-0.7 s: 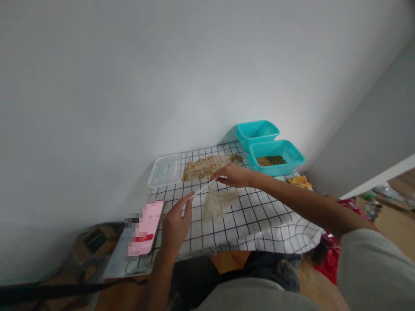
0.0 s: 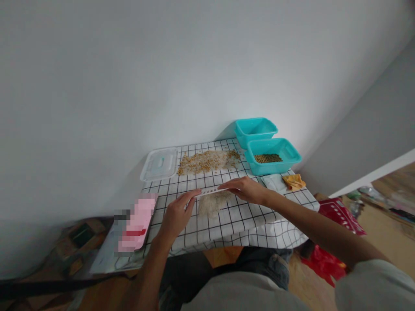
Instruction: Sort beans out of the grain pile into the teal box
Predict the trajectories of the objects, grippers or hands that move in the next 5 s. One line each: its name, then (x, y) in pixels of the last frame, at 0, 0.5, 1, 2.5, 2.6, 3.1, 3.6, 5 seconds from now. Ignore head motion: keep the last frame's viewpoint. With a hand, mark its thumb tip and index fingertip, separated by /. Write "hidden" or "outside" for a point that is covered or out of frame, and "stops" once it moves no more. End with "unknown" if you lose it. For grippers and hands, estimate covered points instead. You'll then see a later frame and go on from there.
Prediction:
white slotted plastic scraper: (211, 190) (213, 182) (235, 188) (208, 181) (208, 180) (211, 195) (213, 201) (210, 200)
left hand: (196, 199)/(201, 192) (199, 188)/(206, 182) (216, 181)/(225, 179) (191, 181)/(199, 176) (191, 183)/(198, 177) (192, 204)/(201, 197) (194, 210)/(203, 202) (191, 201)/(191, 193)
right hand: (229, 190)/(218, 188) (230, 184)/(221, 180) (251, 196)/(241, 187) (227, 186)/(219, 180) (227, 182)/(218, 177) (237, 197)/(221, 193) (241, 202)/(224, 198) (227, 194)/(224, 196)

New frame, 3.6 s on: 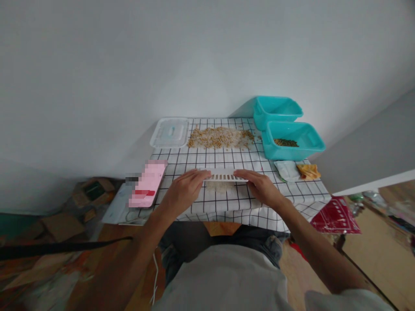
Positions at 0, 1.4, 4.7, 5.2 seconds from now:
white slotted plastic scraper: (222, 175) (219, 173) (339, 98) (275, 155)
teal box with rice: (277, 110) (277, 110) (244, 170) (228, 261)
small pile of white rice: (222, 187) hidden hidden (217, 180)
left hand: (203, 181)/(212, 175) (200, 171)/(200, 165) (192, 171)/(206, 168) (200, 268)/(205, 252)
right hand: (250, 182)/(234, 174) (238, 170)/(235, 172) (354, 86)/(338, 87) (288, 159)/(281, 150)

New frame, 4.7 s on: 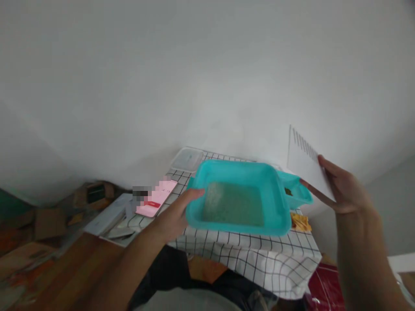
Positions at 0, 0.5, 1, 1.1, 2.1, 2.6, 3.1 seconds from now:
white slotted plastic scraper: (308, 165) (267, 195) (228, 184) (222, 183) (217, 210) (209, 236) (214, 241)
teal box with rice: (238, 198) (206, 302) (208, 271) (210, 270) (208, 262) (204, 263) (199, 266)
small pile of white rice: hidden (216, 207) (216, 207) (216, 207) (216, 221) hidden hidden
left hand: (204, 190)/(213, 190) (178, 295)/(185, 283) (187, 260)/(185, 250) (187, 257)/(186, 248) (186, 244)/(190, 241) (189, 241)/(195, 240) (188, 242)/(194, 237)
right hand: (316, 160)/(307, 158) (276, 201)/(272, 193) (241, 191)/(235, 185) (233, 189)/(227, 184) (237, 222)/(217, 210) (232, 252)/(211, 238) (234, 257)/(218, 239)

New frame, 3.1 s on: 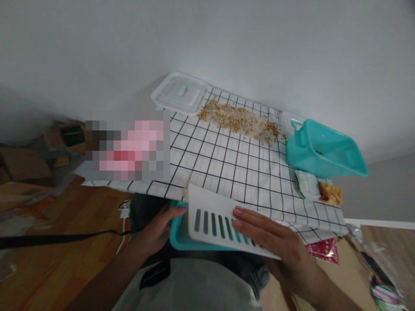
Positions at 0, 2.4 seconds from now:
teal box with rice: (201, 233) (191, 235)
left hand: (186, 209)/(193, 201) (170, 215)/(179, 207)
right hand: (257, 244)/(236, 224) (254, 234)/(233, 219)

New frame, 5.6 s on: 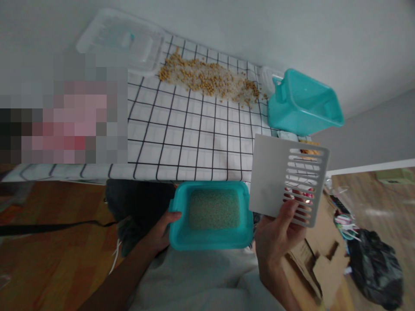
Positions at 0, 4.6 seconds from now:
white slotted plastic scraper: (287, 180) (373, 22)
right hand: (290, 202)/(291, 191) (381, 33)/(381, 29)

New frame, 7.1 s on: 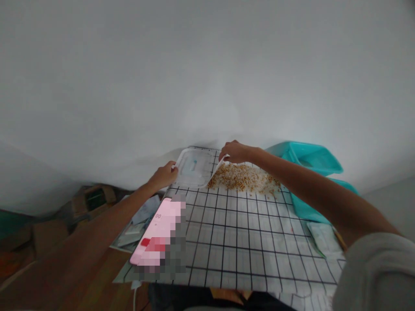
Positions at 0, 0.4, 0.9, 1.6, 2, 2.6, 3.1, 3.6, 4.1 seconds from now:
white slotted plastic scraper: (218, 168) (214, 173) (207, 179) (226, 182) (232, 182) (242, 171) (227, 230) (251, 218) (260, 175)
clear plastic lid: (193, 168) (187, 169) (182, 172) (193, 175) (196, 176) (197, 174) (196, 176) (196, 180) (196, 187)
left hand: (177, 168)/(177, 165) (171, 168)/(171, 166) (166, 171)/(166, 167) (189, 178)/(177, 164) (192, 180)/(184, 164) stops
right hand: (225, 160)/(220, 161) (221, 165)/(214, 169) (215, 170)/(208, 175) (229, 175)/(225, 179) (235, 176)/(230, 180) (257, 163)/(241, 165) (236, 226)/(241, 230) (256, 209)/(256, 215) (270, 174)/(268, 175)

